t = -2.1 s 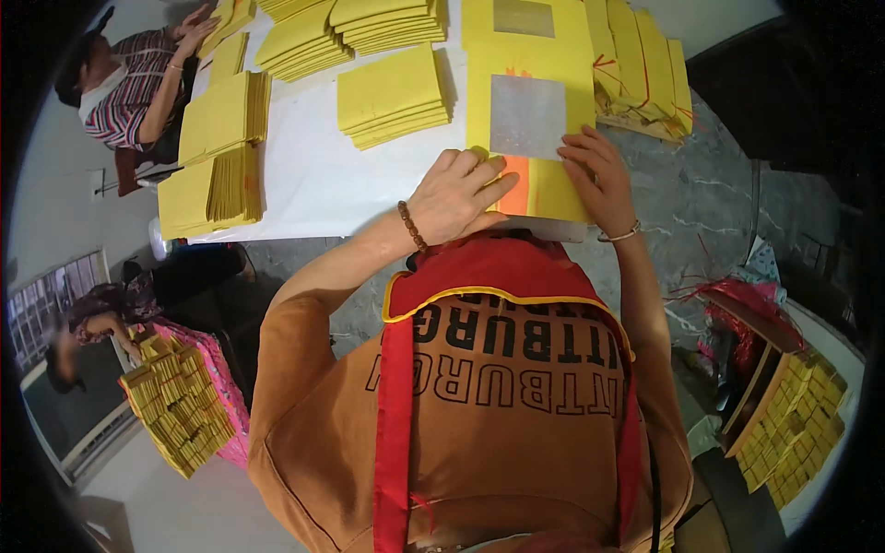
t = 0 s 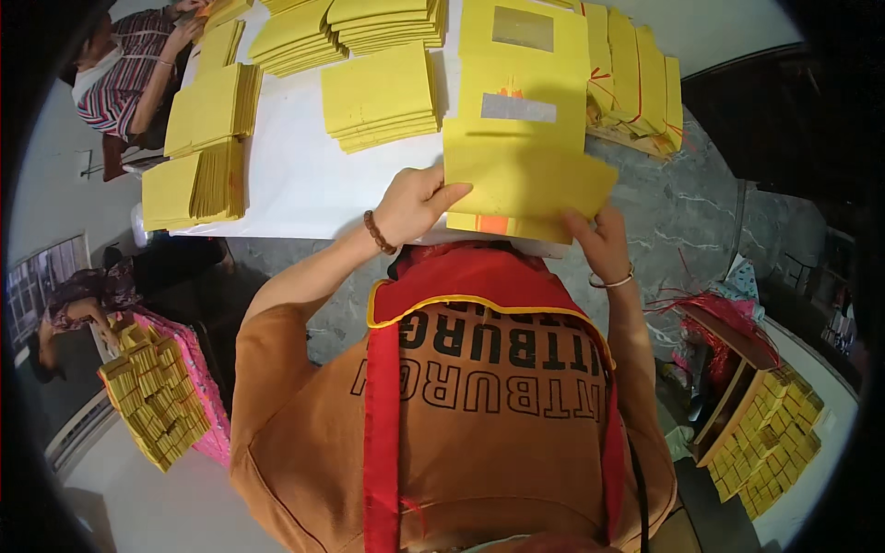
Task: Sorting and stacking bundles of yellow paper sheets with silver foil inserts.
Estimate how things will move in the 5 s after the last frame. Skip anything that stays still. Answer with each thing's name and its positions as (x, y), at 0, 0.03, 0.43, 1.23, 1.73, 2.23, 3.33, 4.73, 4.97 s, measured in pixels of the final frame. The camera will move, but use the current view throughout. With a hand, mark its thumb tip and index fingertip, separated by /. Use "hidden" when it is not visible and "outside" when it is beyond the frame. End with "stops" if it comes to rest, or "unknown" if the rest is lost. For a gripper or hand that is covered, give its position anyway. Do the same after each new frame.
yellow paper bundle with silver foil: (526, 176) (525, 174) (512, 165) (513, 161) (515, 160) (407, 79) (380, 89) stops
left hand: (465, 191)/(459, 187) (464, 189)/(460, 186) (466, 177)/(474, 167) (505, 249)/(527, 195) (504, 217)/(524, 175) (406, 110)/(427, 65) (434, 165)/(453, 120) (483, 224)/(504, 209) (479, 235)/(510, 210)
right hand: (563, 215)/(561, 200) (561, 210)/(560, 192) (556, 185)/(568, 152) (549, 192)/(568, 158) (526, 240)/(543, 191) (636, 192)/(620, 156) (552, 195)/(553, 174) (555, 215)/(552, 192) (556, 211)/(554, 193)

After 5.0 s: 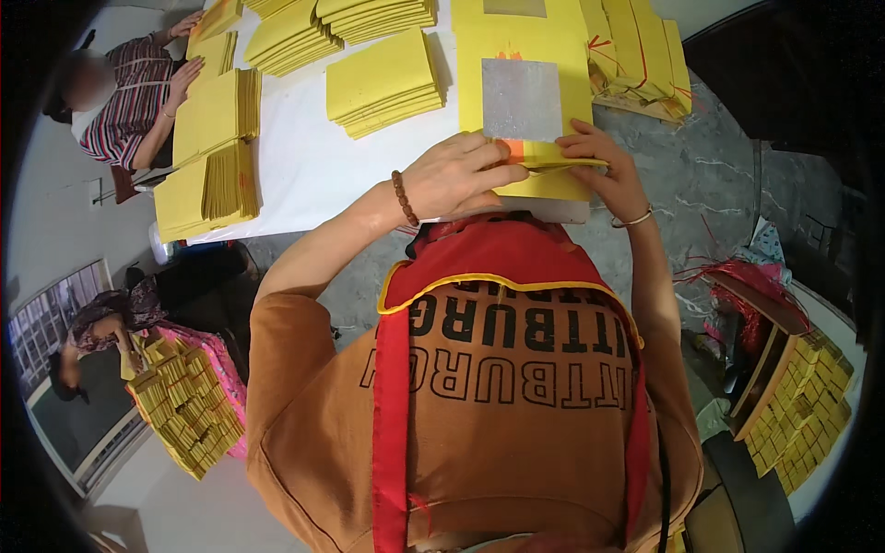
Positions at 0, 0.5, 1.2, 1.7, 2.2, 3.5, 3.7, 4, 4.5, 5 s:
yellow paper bundle with silver foil: (526, 115) (526, 115) (529, 116) (532, 124) (525, 122) (523, 118) (511, 106) (376, 72) (388, 83) (380, 74)
left hand: (495, 202)/(523, 172) (491, 186)/(531, 174) (458, 148)/(486, 132) (473, 145)/(472, 140) (473, 137)/(459, 106) (530, 169)/(551, 127) (505, 131)/(530, 88) (374, 90)/(385, 59) (402, 116)/(400, 77) (400, 115)/(391, 67)
right hand: (572, 172)/(566, 153) (572, 170)/(567, 153) (580, 163)/(574, 139) (572, 161)/(572, 137) (571, 145)/(576, 119) (627, 152)/(600, 127) (657, 146)/(626, 123) (621, 147)/(606, 133) (605, 151)/(598, 135) (572, 160)/(569, 144)

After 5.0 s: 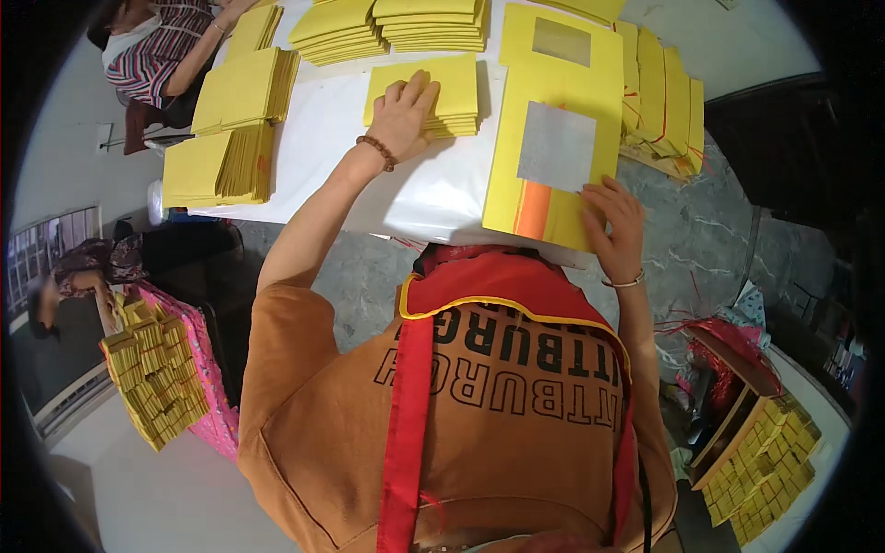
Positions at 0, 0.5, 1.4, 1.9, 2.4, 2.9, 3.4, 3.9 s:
yellow paper bundle with silver foil: (555, 152) (551, 161) (553, 156) (554, 155) (558, 152) (552, 184) (553, 161) (552, 160)
left hand: (432, 132)/(434, 83) (510, 230)/(533, 198) (507, 202)/(509, 199) (510, 194)/(511, 200) (510, 204)/(532, 174) (495, 204)/(502, 194) (507, 163)/(514, 158) (507, 162)/(504, 148)
right hand: (588, 210)/(589, 194) (583, 207)/(584, 196) (618, 196)/(589, 194) (590, 230)/(588, 191) (591, 204)/(590, 192) (587, 236)/(588, 220) (591, 191)/(611, 160) (589, 189)/(593, 171)

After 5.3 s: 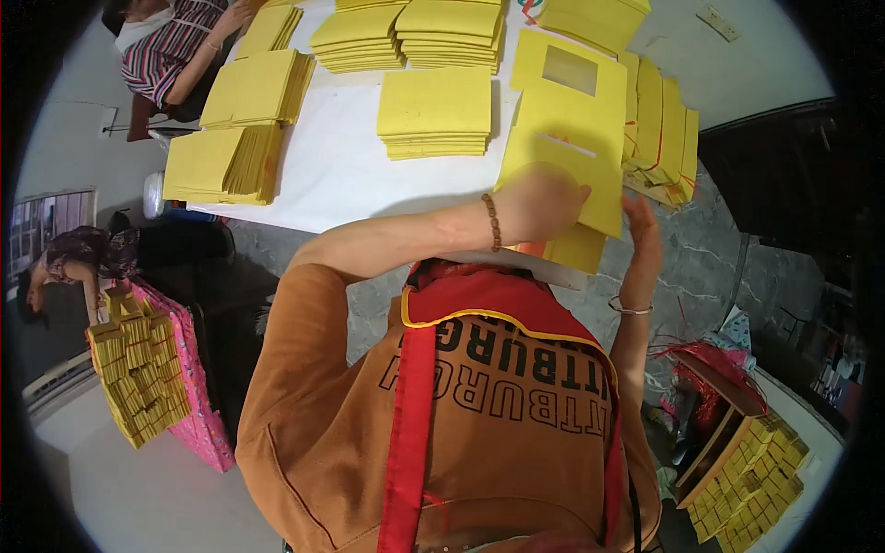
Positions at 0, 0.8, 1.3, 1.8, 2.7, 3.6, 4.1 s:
yellow paper bundle with silver foil: (563, 180) (453, 107) (448, 112) hidden hidden hidden hidden
stack of folded yellow papers: (434, 113) (448, 118) (445, 118) (378, 117) (383, 138) (382, 142) (398, 145)
left hand: (552, 213)/(581, 187) (427, 118)/(412, 88) (416, 108)/(424, 111) (343, 135)/(332, 99) (333, 177)/(333, 119) (382, 191)/(351, 122) (394, 172)/(371, 122)
right hand: (650, 221)/(632, 193) (479, 111)/(493, 95) (480, 116)/(505, 115) (398, 138)/(432, 93) (417, 161)/(426, 138) (435, 106)/(413, 98) (465, 122)/(428, 119)

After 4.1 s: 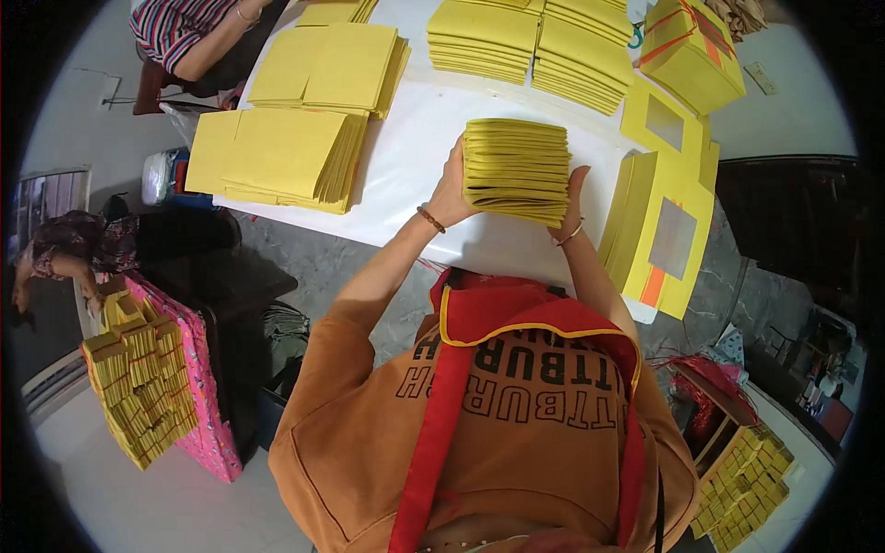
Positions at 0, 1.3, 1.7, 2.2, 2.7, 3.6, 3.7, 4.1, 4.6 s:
stack of folded yellow papers: (516, 170) (517, 173) (520, 169) (517, 175) (507, 176) (502, 174) (504, 168) (527, 159) (549, 163)
left hand: (505, 197)/(485, 137) (482, 180)/(459, 115) (447, 133)/(477, 98) (502, 213)/(558, 140) (469, 189)/(446, 90) (465, 208)/(463, 151) (468, 206)/(462, 145) (452, 141)/(466, 109) (511, 150)/(508, 109)
right hand: (591, 164)/(539, 145) (504, 220)/(550, 152) (508, 214)/(545, 157) (504, 205)/(542, 152) (601, 178)/(574, 147) (509, 212)/(541, 162) (512, 209)/(535, 166) (560, 176)/(526, 164) (566, 178)/(536, 161)

